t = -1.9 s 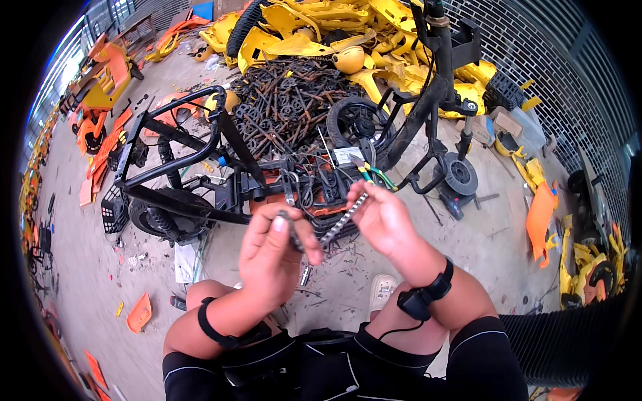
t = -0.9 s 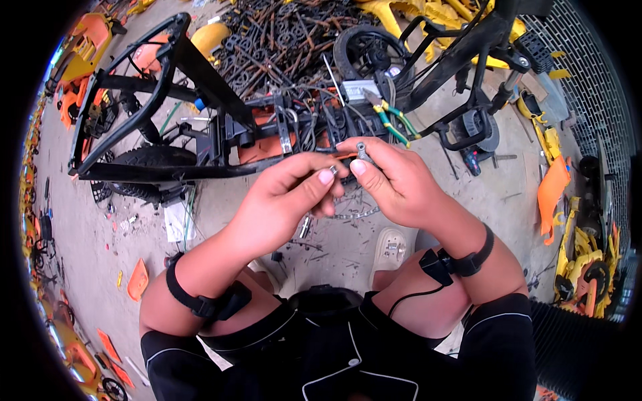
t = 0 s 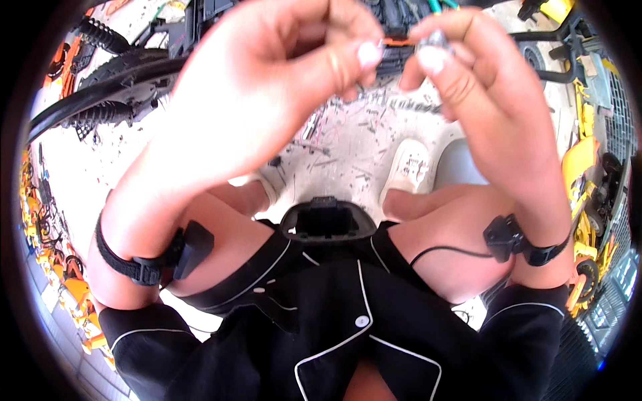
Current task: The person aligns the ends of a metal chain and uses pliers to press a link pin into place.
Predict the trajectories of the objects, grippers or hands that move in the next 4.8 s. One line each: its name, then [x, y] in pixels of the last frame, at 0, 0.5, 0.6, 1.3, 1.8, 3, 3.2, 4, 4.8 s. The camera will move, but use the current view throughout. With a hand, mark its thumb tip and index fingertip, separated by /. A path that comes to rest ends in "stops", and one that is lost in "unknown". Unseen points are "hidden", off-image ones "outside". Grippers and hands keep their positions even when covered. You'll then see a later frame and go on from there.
silver metal roller chain: [406, 104] [410, 76] [406, 70] [394, 59] [367, 66] [379, 77] [366, 70] [373, 43] [365, 43]
left hand: [378, 58]/[384, 50] [374, 92]/[380, 79] [371, 83]/[373, 72] [365, 76]/[361, 59] [365, 91]/[364, 58] [351, 94]/[364, 59] [356, 94]/[365, 59] [356, 69]/[347, 40] [357, 69]/[357, 34]
right hand: [422, 56]/[410, 37] [418, 99]/[400, 63] [419, 92]/[403, 57] [403, 74]/[391, 37] [410, 79]/[392, 40] [392, 99]/[406, 65] [381, 99]/[388, 59] [395, 67]/[396, 36] [387, 66]/[388, 43]

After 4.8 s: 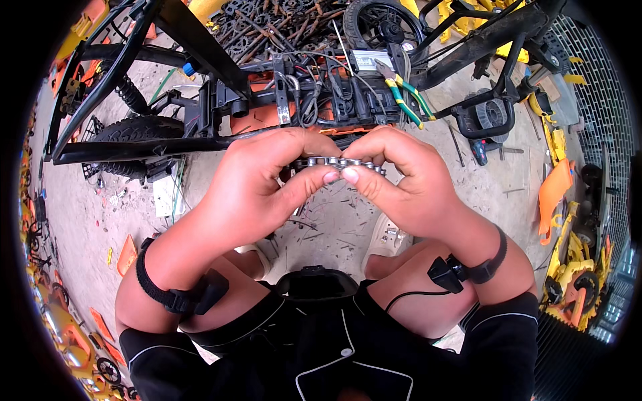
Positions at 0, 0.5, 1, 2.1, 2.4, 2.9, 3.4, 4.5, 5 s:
silver metal roller chain: [335, 162] [346, 166] [342, 174] [340, 176] [344, 173] [337, 164] [332, 171] [336, 165] [339, 170]
left hand: [331, 179]/[331, 157] [332, 180]/[331, 160] [334, 195]/[323, 169] [330, 201]/[324, 157] [335, 197]/[333, 172] [332, 180]/[329, 162] [329, 185]/[330, 164] [331, 179]/[330, 161] [329, 185]/[328, 165]

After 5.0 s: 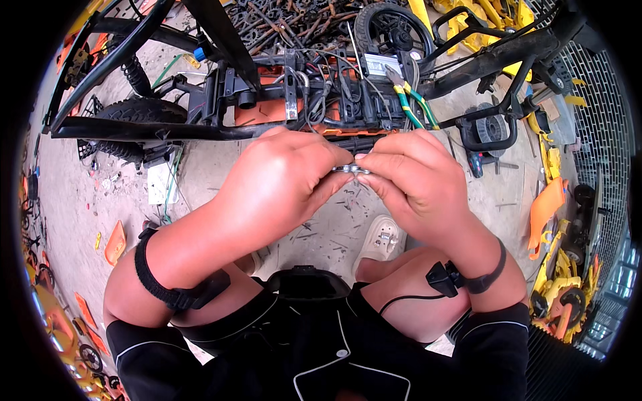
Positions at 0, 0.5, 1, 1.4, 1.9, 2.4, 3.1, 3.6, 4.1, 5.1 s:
silver metal roller chain: [351, 169] [349, 178] [346, 177] [347, 170] [345, 172] [355, 171] [354, 167] [346, 177] [346, 182] [354, 175]
left hand: [339, 183]/[341, 163] [334, 190]/[340, 172] [337, 192]/[337, 166] [339, 186]/[339, 157] [345, 185]/[344, 167] [344, 182]/[346, 166] [346, 184]/[342, 144] [331, 187]/[349, 152] [330, 190]/[347, 152] [337, 190]/[355, 150]
right hand: [370, 179]/[365, 159] [372, 188]/[366, 172] [368, 188]/[366, 171] [365, 180]/[366, 162] [366, 183]/[367, 170] [366, 184]/[369, 164] [371, 175]/[370, 160] [366, 188]/[367, 179] [366, 194]/[369, 188] [361, 184]/[362, 171]

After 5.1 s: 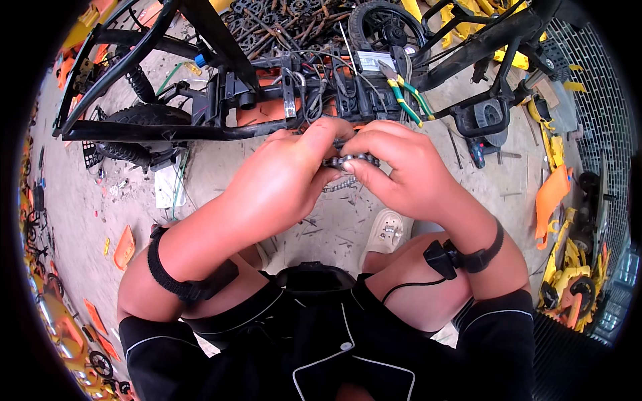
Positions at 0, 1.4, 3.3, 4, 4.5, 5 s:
silver metal roller chain: [346, 160] [346, 164] [343, 141] [344, 149] [341, 146] [344, 153]
left hand: [331, 176]/[345, 137] [335, 162]/[337, 142] [331, 152]/[336, 132] [338, 162]/[340, 139] [335, 158]/[331, 123] [330, 157]/[338, 118]
right hand: [353, 168]/[353, 155] [352, 143]/[346, 147] [350, 149]/[344, 136] [357, 136]/[352, 127] [357, 140]/[351, 129] [353, 151]/[346, 143]

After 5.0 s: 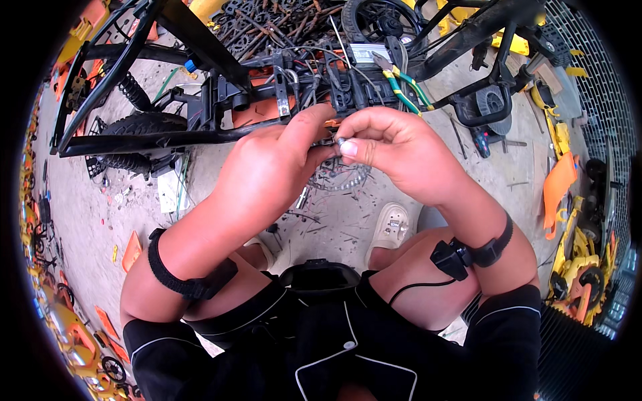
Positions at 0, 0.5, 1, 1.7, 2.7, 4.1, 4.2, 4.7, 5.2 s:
silver metal roller chain: [335, 150] [332, 147] [329, 131] [332, 138] [333, 137] [355, 186] [358, 189] [344, 178] [341, 148]
left hand: [322, 155]/[326, 114] [338, 160]/[333, 131] [326, 145]/[324, 130] [337, 153]/[330, 139] [332, 149]/[329, 135] [352, 150]/[362, 136] [349, 150]/[359, 138] [339, 133]/[348, 121] [331, 132]/[339, 122]
right hand: [343, 148]/[336, 140] [346, 149]/[338, 143] [356, 133]/[345, 123] [353, 131]/[344, 123] [355, 129]/[344, 119] [362, 112]/[350, 111] [364, 113]/[352, 113] [359, 120]/[351, 113] [354, 132]/[353, 116]

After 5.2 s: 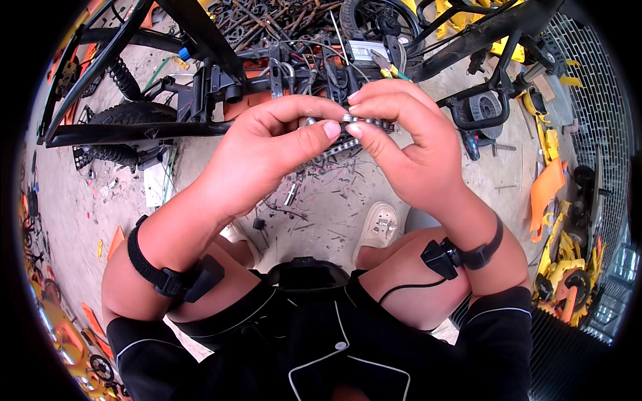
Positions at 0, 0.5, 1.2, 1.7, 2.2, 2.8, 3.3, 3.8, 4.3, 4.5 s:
silver metal roller chain: [343, 146] [344, 134] [301, 135] [333, 123] [345, 120] [339, 126] [336, 128] [335, 137] [329, 146] [326, 149]
left hand: [334, 129]/[342, 119] [338, 139]/[341, 131] [323, 147]/[326, 132] [322, 139]/[327, 124] [341, 137]/[335, 104] [332, 143]/[333, 120] [329, 143]/[330, 118] [325, 149]/[331, 111] [318, 156]/[332, 113] [319, 158]/[335, 112]
right hand: [357, 130]/[358, 114] [354, 142]/[360, 133] [343, 163]/[345, 145] [345, 132]/[351, 115] [358, 137]/[361, 119] [353, 142]/[353, 122] [350, 141]/[349, 121] [351, 147]/[348, 126] [342, 158]/[344, 141] [342, 160]/[342, 145]

